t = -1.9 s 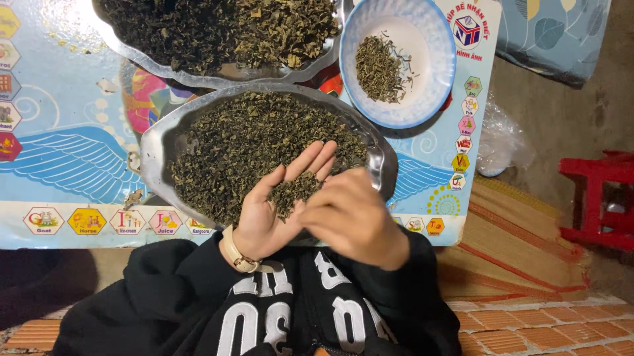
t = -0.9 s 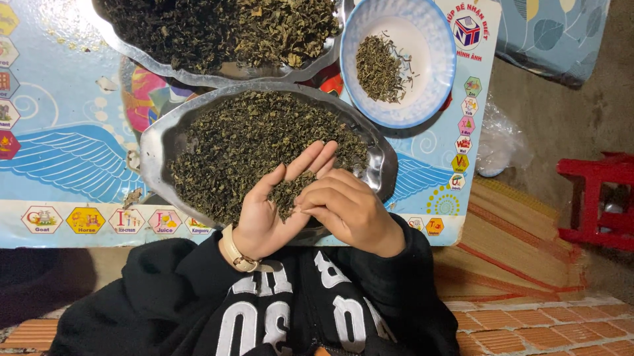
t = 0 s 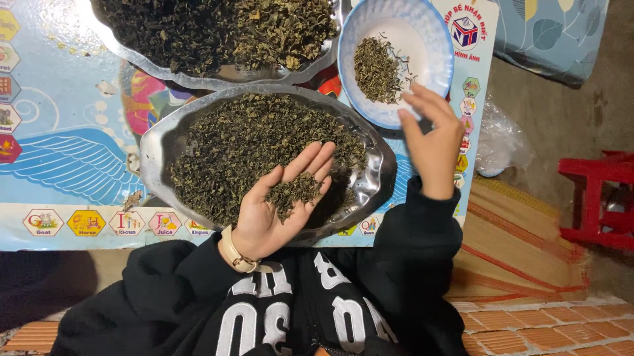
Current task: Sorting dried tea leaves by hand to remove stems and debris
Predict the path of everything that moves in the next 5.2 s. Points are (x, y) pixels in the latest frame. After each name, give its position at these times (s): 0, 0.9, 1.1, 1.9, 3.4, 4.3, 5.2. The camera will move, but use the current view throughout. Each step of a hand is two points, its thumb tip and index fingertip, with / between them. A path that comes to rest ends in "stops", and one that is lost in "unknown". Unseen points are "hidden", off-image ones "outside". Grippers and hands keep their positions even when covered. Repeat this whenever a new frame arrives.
handful of dried tea leaves: (292, 194) (289, 199) (289, 200) (284, 202) (291, 203) (295, 205) (289, 211)
left hand: (281, 167)/(319, 143) (277, 169)/(316, 141) (276, 170)/(314, 141) (276, 170)/(314, 143) (288, 171)/(320, 145) (293, 170)/(326, 154) (285, 174)/(326, 153)
right hand: (403, 109)/(405, 94) (321, 197)/(319, 190) (311, 203)/(316, 188) (312, 193)/(308, 185) (278, 215)/(275, 183) (287, 206)/(279, 198) (321, 210)/(311, 209)

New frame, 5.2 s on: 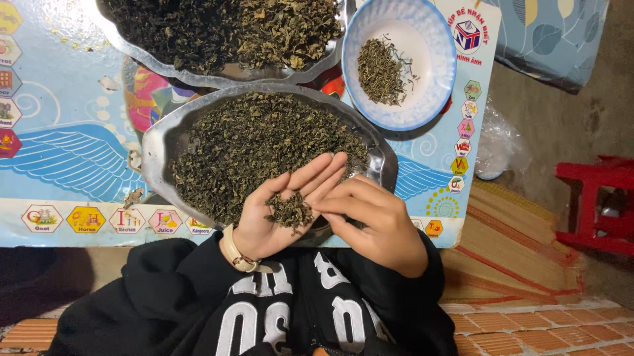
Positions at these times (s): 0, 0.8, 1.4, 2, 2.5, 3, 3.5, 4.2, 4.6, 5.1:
handful of dried tea leaves: (289, 211) (285, 206) (277, 203) (283, 204) (284, 209) (281, 212) stops
right hand: (322, 211)/(313, 209) (282, 218)/(290, 190) (284, 203)/(278, 194) (282, 211)/(281, 200) (301, 210)/(300, 209) (290, 208)/(291, 205) (294, 205)/(294, 206) (293, 212)/(294, 209) (281, 205)/(281, 201) (284, 212)/(286, 206)

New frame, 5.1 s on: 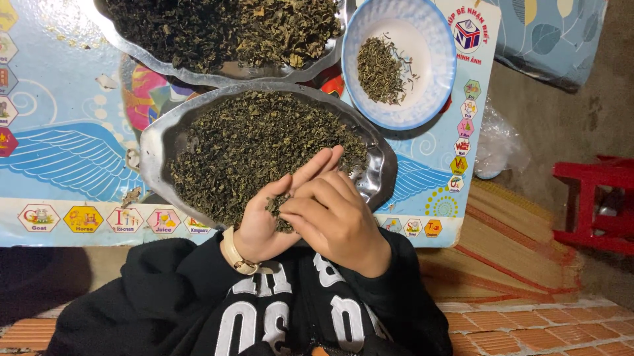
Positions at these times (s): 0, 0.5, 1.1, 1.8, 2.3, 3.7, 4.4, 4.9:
left hand: (289, 175)/(326, 149) (290, 177)/(325, 150) (289, 175)/(328, 149) (288, 176)/(328, 149) (286, 173)/(328, 149) (285, 171)/(326, 149) (294, 172)/(330, 151) (295, 174)/(336, 159)
right hand: (284, 210)/(285, 205) (285, 209)/(285, 203) (299, 215)/(291, 214) (322, 189)/(321, 190) (361, 123)/(363, 117) (282, 223)/(285, 198) (294, 215)/(284, 205) (299, 212)/(290, 209)

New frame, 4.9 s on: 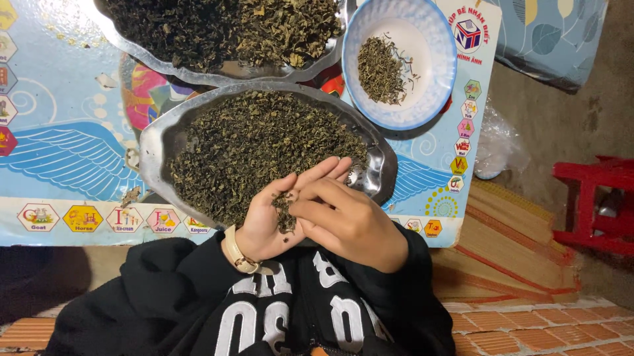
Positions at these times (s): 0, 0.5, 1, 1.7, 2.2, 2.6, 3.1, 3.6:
handful of dried tea leaves: (283, 211) (289, 210) (288, 208) (99, 130) outside hidden hidden hidden
left hand: (296, 174)/(338, 159) (295, 175)/(336, 163) (292, 172)/(331, 158) (59, 66)/(111, 22) outside (217, 19)/(264, 3) (250, 77)/(279, 69) (255, 206)/(260, 157)
right hand: (300, 213)/(292, 209) (314, 216)/(312, 208) (307, 214)/(309, 212) (440, 205)/(438, 205) (440, 206)/(437, 204) (430, 205)/(426, 203) (356, 209)/(363, 196) (296, 201)/(305, 155)

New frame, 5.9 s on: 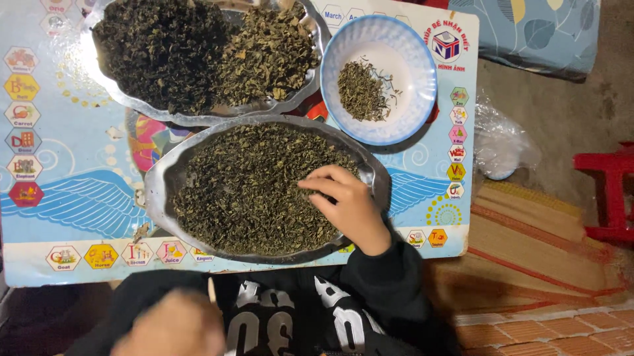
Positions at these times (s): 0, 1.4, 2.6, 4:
right hand: (309, 195)/(300, 187) (304, 216)/(303, 218) (297, 216)/(297, 220) (301, 207)/(299, 204)

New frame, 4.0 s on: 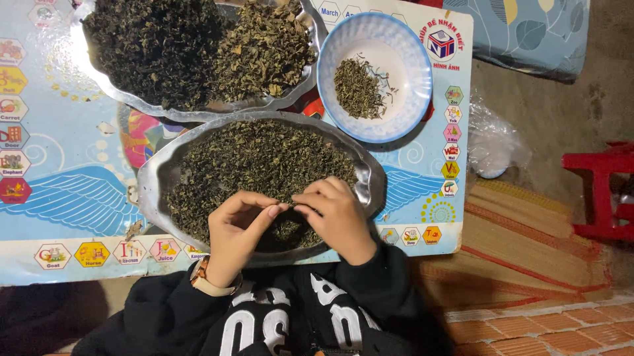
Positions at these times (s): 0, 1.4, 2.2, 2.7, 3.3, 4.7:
left hand: (278, 208)/(276, 202) (249, 199)/(244, 197) (215, 198)/(209, 198) (249, 204)/(242, 202) (266, 208)/(261, 206) (203, 127)/(201, 125)
right hand: (298, 201)/(296, 198) (305, 198)/(302, 172) (299, 191)/(299, 186) (310, 185)/(306, 182) (321, 187)/(317, 187) (338, 192)/(338, 189)

